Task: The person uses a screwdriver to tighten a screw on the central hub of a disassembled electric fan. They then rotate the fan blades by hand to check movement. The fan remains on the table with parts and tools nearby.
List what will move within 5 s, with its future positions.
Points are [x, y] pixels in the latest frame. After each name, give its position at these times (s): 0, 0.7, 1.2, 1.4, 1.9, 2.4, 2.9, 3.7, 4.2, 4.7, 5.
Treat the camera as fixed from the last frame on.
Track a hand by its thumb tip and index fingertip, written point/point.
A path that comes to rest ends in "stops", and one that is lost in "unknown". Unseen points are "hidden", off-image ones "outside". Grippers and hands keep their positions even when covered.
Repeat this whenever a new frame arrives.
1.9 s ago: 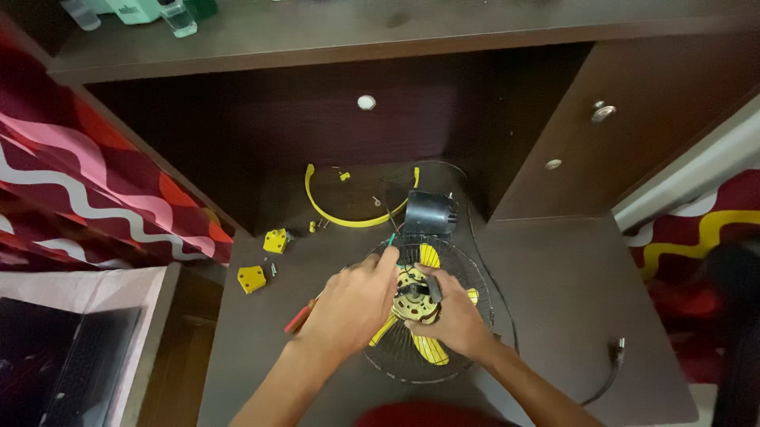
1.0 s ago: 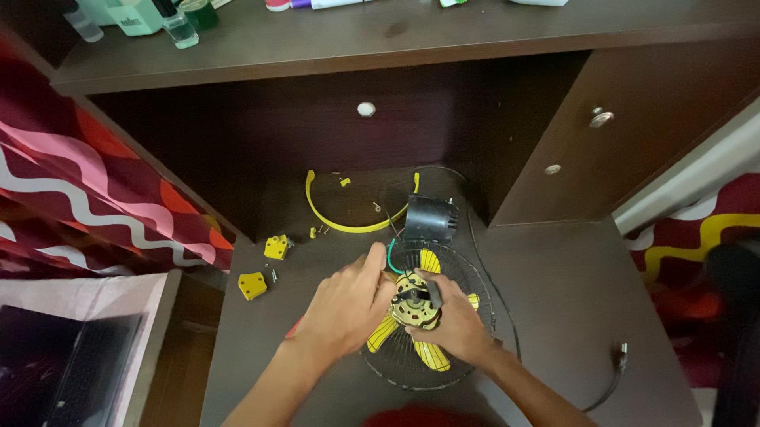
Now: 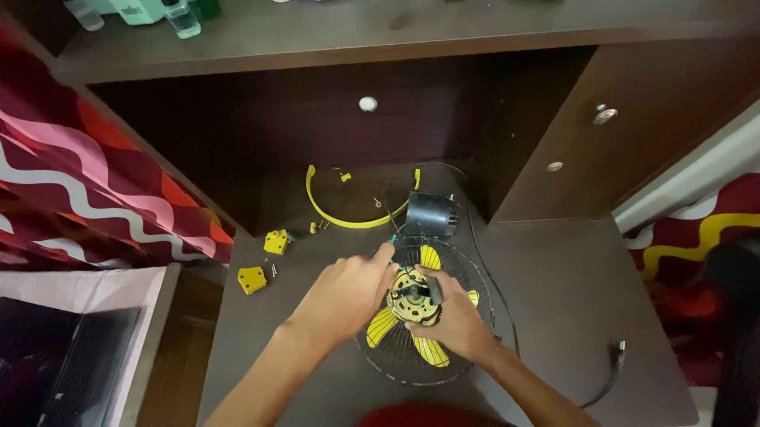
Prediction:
left hand: [394, 271]/[384, 261] [390, 288]/[381, 268] [387, 272]/[370, 267] [392, 275]/[371, 272] [393, 285]/[385, 268] [391, 270]/[379, 267] [387, 269]/[377, 256] [402, 259]/[385, 256] [396, 271]/[388, 250] [393, 273]/[388, 253] [397, 263]/[389, 256]

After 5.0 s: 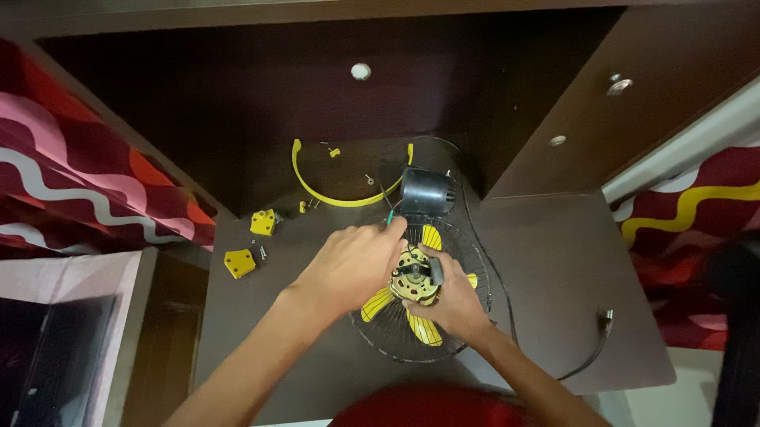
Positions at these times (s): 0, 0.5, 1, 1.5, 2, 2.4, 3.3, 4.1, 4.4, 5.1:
left hand: [401, 245]/[391, 238] [399, 246]/[389, 235] [398, 262]/[394, 244] [402, 254]/[389, 245] [398, 238]/[382, 242] [397, 248]/[392, 237] [394, 245]/[374, 246] [398, 242]/[386, 234] [390, 245]/[379, 237] [396, 245]/[380, 240]

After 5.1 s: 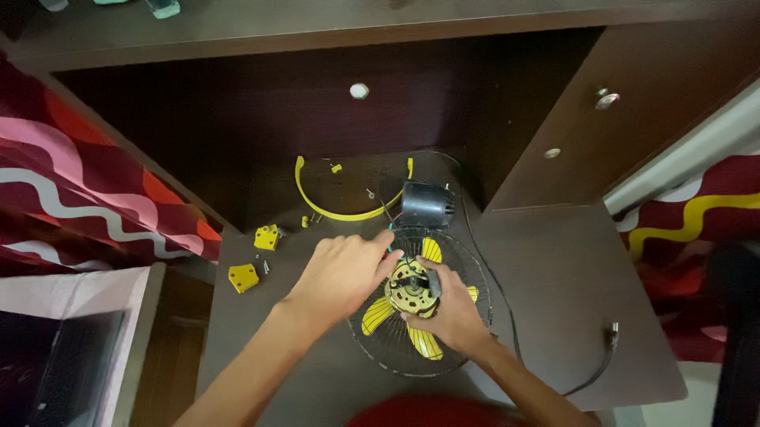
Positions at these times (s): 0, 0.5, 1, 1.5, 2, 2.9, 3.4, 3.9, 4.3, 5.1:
left hand: [396, 255]/[381, 251] [390, 260]/[380, 250] [395, 255]/[377, 251] [392, 268]/[382, 249] [397, 257]/[383, 240] [392, 258]/[384, 248] [399, 258]/[389, 249] [393, 268]/[388, 251] [395, 263]/[386, 259] [395, 272]/[391, 241]

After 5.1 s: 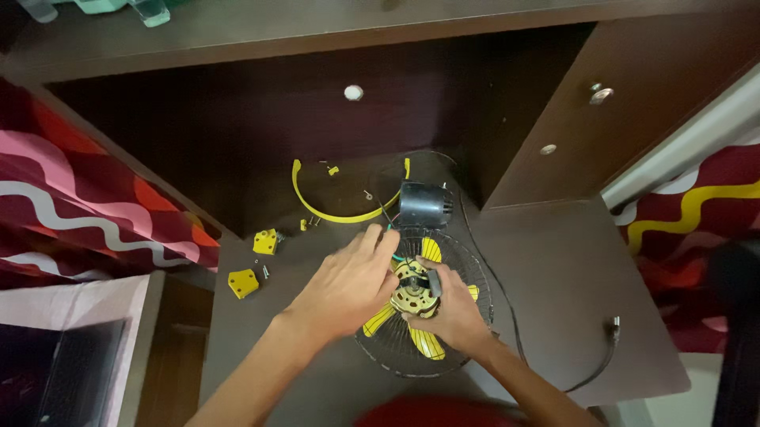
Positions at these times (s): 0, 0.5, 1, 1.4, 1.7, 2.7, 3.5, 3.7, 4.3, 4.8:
left hand: [394, 275]/[389, 245] [393, 269]/[385, 257] [400, 263]/[389, 245] [391, 273]/[384, 257] [396, 262]/[386, 253] [390, 271]/[388, 252] [393, 270]/[386, 262] [396, 267]/[381, 265] [387, 275]/[380, 262] [393, 268]/[382, 256]

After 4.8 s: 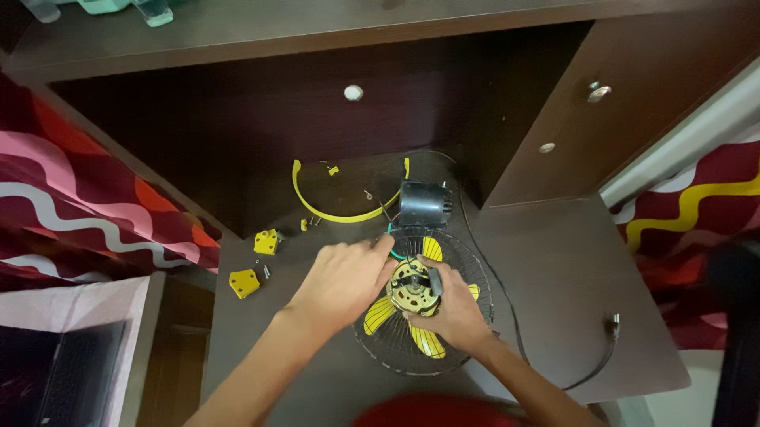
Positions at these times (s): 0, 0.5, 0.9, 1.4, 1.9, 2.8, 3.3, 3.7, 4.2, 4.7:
left hand: [393, 265]/[382, 253] [395, 266]/[390, 250] [397, 266]/[386, 258] [393, 271]/[393, 249] [398, 266]/[384, 237] [393, 258]/[378, 250] [402, 263]/[390, 251] stops

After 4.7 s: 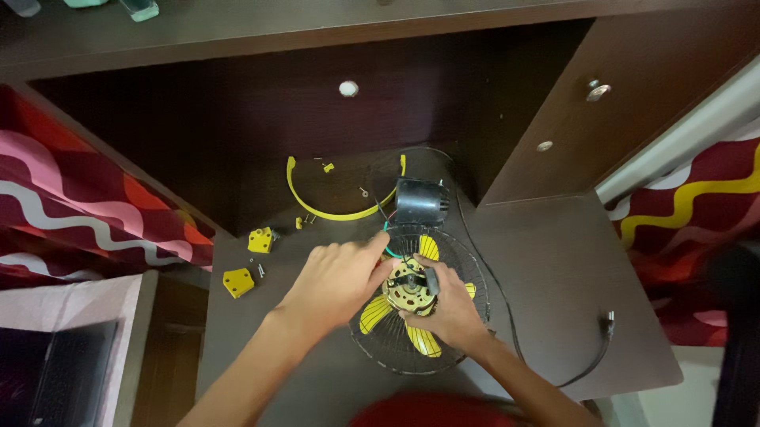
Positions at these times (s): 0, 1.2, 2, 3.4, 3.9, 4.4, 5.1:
left hand: [392, 263]/[380, 247] [388, 276]/[382, 256] [389, 267]/[381, 245] [394, 265]/[381, 248] [390, 260]/[370, 262] [386, 266]/[378, 246] [389, 261]/[376, 247]

